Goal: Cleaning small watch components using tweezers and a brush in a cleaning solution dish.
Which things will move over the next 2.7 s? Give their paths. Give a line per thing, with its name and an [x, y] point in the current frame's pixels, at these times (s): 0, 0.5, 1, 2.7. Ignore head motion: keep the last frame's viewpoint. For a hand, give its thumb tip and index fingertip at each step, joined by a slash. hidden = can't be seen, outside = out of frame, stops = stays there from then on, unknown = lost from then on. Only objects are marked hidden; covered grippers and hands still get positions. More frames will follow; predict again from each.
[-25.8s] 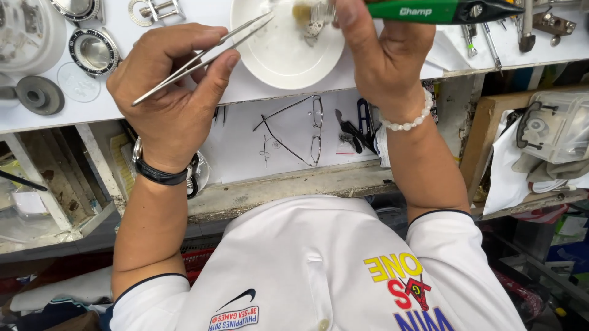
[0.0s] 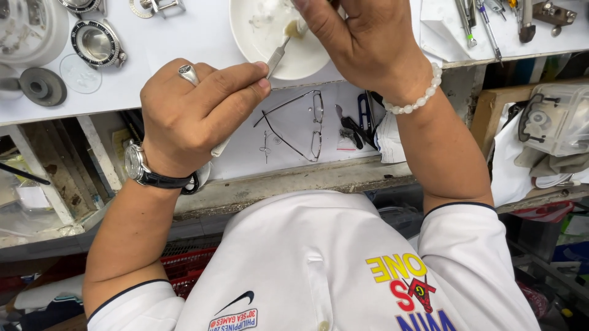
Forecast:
metal tweezers: [272, 63] [274, 59] [211, 47] [236, 63]
left hand: [255, 71]/[260, 80] [258, 69]/[264, 79] [245, 31]/[235, 37] [262, 57]/[246, 46]

